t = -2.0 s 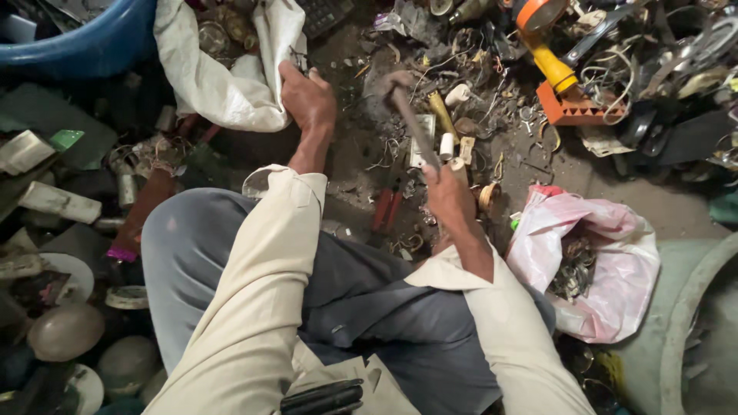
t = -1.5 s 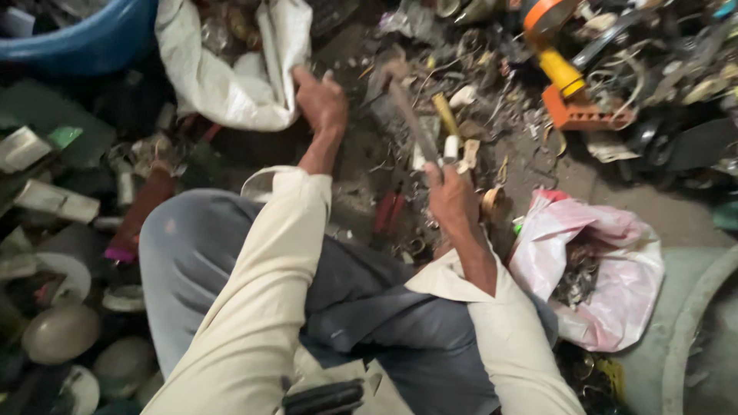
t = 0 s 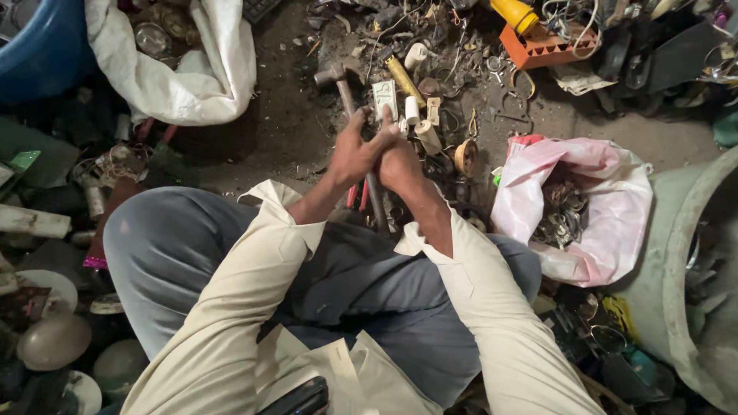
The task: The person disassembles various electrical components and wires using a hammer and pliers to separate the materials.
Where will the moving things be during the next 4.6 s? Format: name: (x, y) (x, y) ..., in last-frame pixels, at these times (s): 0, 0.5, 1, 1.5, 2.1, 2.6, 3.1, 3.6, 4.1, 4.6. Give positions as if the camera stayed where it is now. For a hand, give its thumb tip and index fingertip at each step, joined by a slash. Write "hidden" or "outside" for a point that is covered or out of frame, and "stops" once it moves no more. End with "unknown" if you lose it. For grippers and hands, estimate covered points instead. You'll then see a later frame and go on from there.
claw hammer: (353, 121) (353, 121) (353, 121) (353, 121) (353, 121) (353, 121) (353, 121) (374, 108) (349, 94) (347, 66)
small dark component with tangled wires: hidden (381, 132) (377, 113) (378, 126) (356, 123) (346, 121) (320, 95) (317, 88) (320, 80) (323, 79)
left hand: (393, 127)/(363, 105) (386, 139)/(388, 127) (372, 122)/(371, 118) (380, 115)/(379, 137) (347, 91)/(347, 96) (330, 86)/(346, 97) (309, 94)/(313, 88) (305, 89)/(303, 86) (309, 74)/(311, 81) (306, 75)/(311, 83)
right hand: (375, 146)/(390, 107) (382, 119)/(380, 115) (388, 107)/(385, 100) (384, 114)/(390, 109) (373, 117)/(371, 113) (355, 151)/(347, 144) (370, 134)/(365, 101) (382, 136)/(387, 126) (364, 128)/(377, 107) (368, 120)/(384, 98)

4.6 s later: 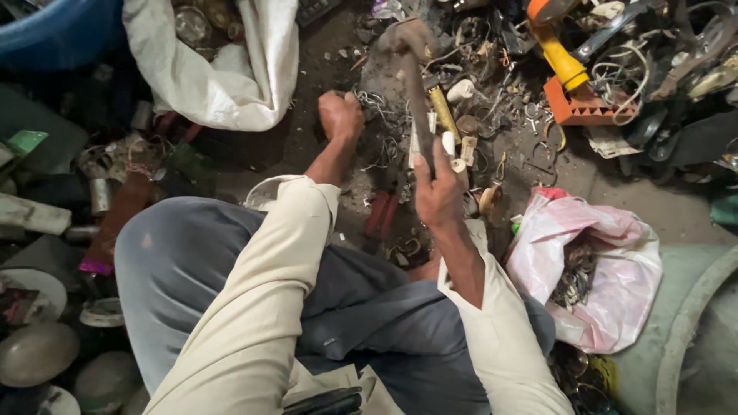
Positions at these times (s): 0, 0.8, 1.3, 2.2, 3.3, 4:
claw hammer: (420, 113) (422, 129) (409, 142) (480, 114) (411, 230) (375, 230)
left hand: (350, 96)/(353, 104) (348, 85)/(346, 94) (341, 81)/(345, 92) (384, 71)/(387, 62) (238, 43)/(234, 5) (271, 4)/(279, 8)
right hand: (420, 162)/(437, 141) (428, 175)/(439, 149) (418, 181)/(431, 156) (453, 147)/(443, 148) (371, 210)/(375, 212) (392, 149)/(402, 133)

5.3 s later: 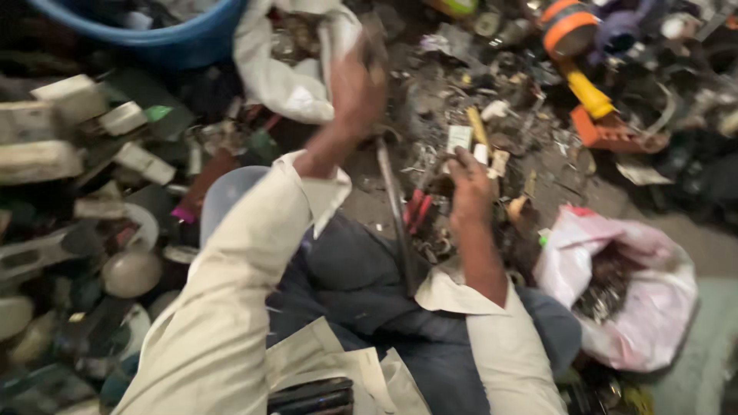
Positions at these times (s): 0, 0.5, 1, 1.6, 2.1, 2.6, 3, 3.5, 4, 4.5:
white rectangular switch plate: (459, 139) (459, 139) (459, 139) (439, 131) hidden hidden hidden hidden hidden hidden
yellowish tube: (477, 127) (477, 127) (477, 127) (477, 127) (477, 127) (473, 114) (280, 82) hidden hidden hidden
white round bulb holder: (495, 111) (495, 111) (495, 111) (495, 111) (495, 111) (495, 111) (495, 111) (522, 98) hidden hidden
beige cylindrical socket: (488, 179) (488, 179) (488, 179) (488, 179) (488, 179) (488, 179) (488, 179) (488, 179) (484, 177) (444, 150)
small white cylinder: (481, 154) (481, 154) (481, 154) (481, 154) (481, 154) (481, 154) (481, 154) (481, 154) (481, 154) (465, 144)
right hand: (450, 161)/(450, 150) (429, 152)/(427, 144) (388, 223)/(390, 212) (438, 147)/(449, 138) (464, 145)/(479, 132) (478, 130)/(487, 126) (436, 115)/(433, 112) (534, 119)/(532, 123) (481, 180)/(490, 161) (462, 157)/(467, 143)

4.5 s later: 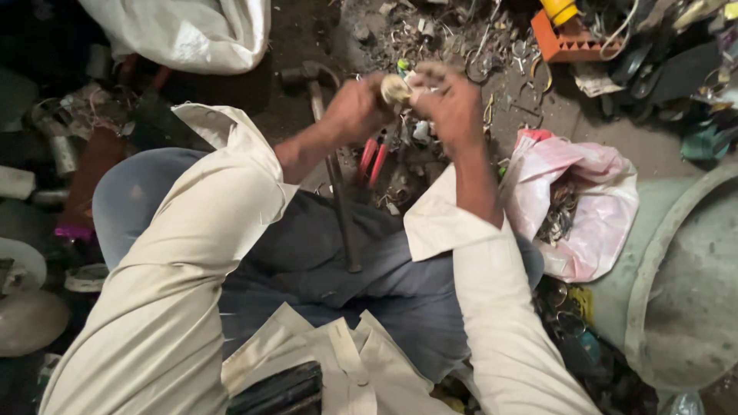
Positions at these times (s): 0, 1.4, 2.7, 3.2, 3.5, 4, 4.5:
round tan plastic cap: hidden hidden (418, 92) (370, 83) (365, 78) (366, 73) (359, 75)
small beige rectangular block: hidden (461, 89) (384, 104) hidden hidden hidden hidden
dark round disc: hidden hidden hidden hidden (470, 66) (429, 78) (428, 83)
left hand: (396, 113)/(392, 92) (377, 68)/(373, 80) (389, 61)/(398, 87) (374, 69)/(375, 60) (369, 64)/(370, 55) (369, 61)/(370, 55) (363, 62)/(364, 56)
right hand: (416, 96)/(419, 78) (464, 85)/(472, 85) (421, 116)/(421, 107) (463, 68)/(462, 64) (476, 73)/(473, 60) (454, 70)/(439, 68) (435, 90)/(451, 73)

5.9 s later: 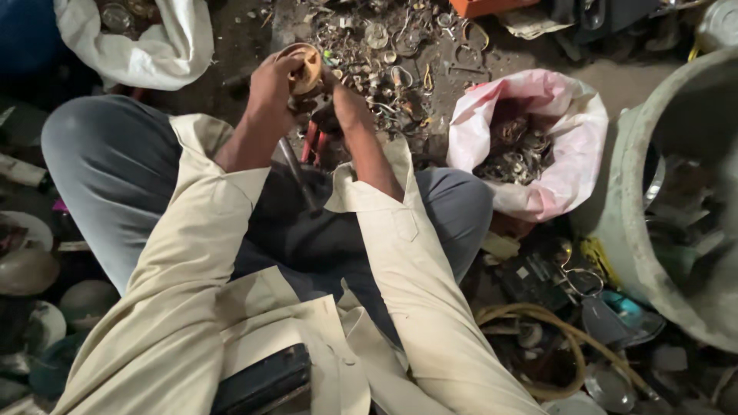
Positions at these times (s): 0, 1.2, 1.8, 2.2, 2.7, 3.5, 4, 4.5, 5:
claw hammer: (289, 156) (289, 156) (289, 156) (289, 156) (289, 156) (289, 156) (289, 156) (299, 128) (292, 131)
round tan plastic cap: (300, 68) (246, 34) (225, 14) outside outside hidden hidden hidden hidden
left hand: (295, 58)/(301, 49) (232, 24)/(229, 21) (209, 3)/(207, 9) outside outside outside (238, 2)/(244, 5) (104, 196)/(101, 173) (161, 246)/(151, 203)
right hand: (331, 75)/(319, 90) (308, 62)/(313, 55) outside outside outside (330, 63)/(338, 43) (290, 133)/(304, 103) (293, 144)/(311, 133) (290, 149)/(302, 136)

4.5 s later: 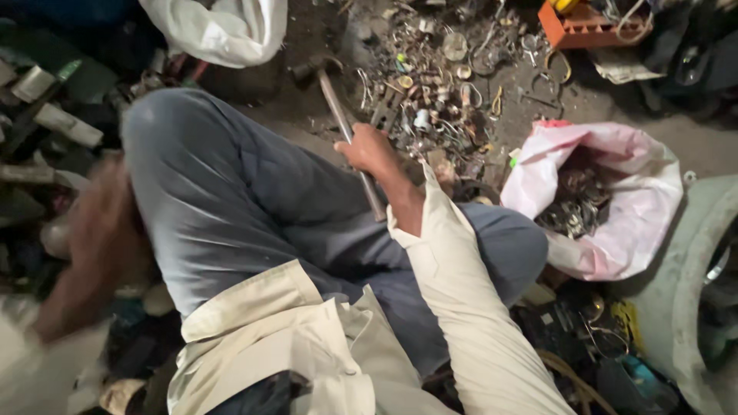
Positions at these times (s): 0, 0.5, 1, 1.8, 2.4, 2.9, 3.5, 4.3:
claw hammer: (345, 129) (344, 138) (335, 128) (343, 126) (354, 146) (354, 138) stops
small dark metal fitting: hidden hidden hidden (321, 82) (350, 90) (351, 62) (340, 54) (359, 75)
left hand: (144, 194)/(144, 170) (201, 263)/(195, 217) (106, 197)/(113, 136) (310, 85)/(327, 69) (341, 101)/(340, 66) (351, 62)/(358, 77) (356, 57)/(361, 64) (358, 60)/(360, 70)
right hand: (336, 146)/(355, 135) (333, 152)/(347, 139) (329, 148)/(342, 134) (333, 147)/(344, 142) (353, 118)/(353, 88) (440, 85)/(448, 75) (396, 82)/(405, 66) (489, 92)/(467, 98)

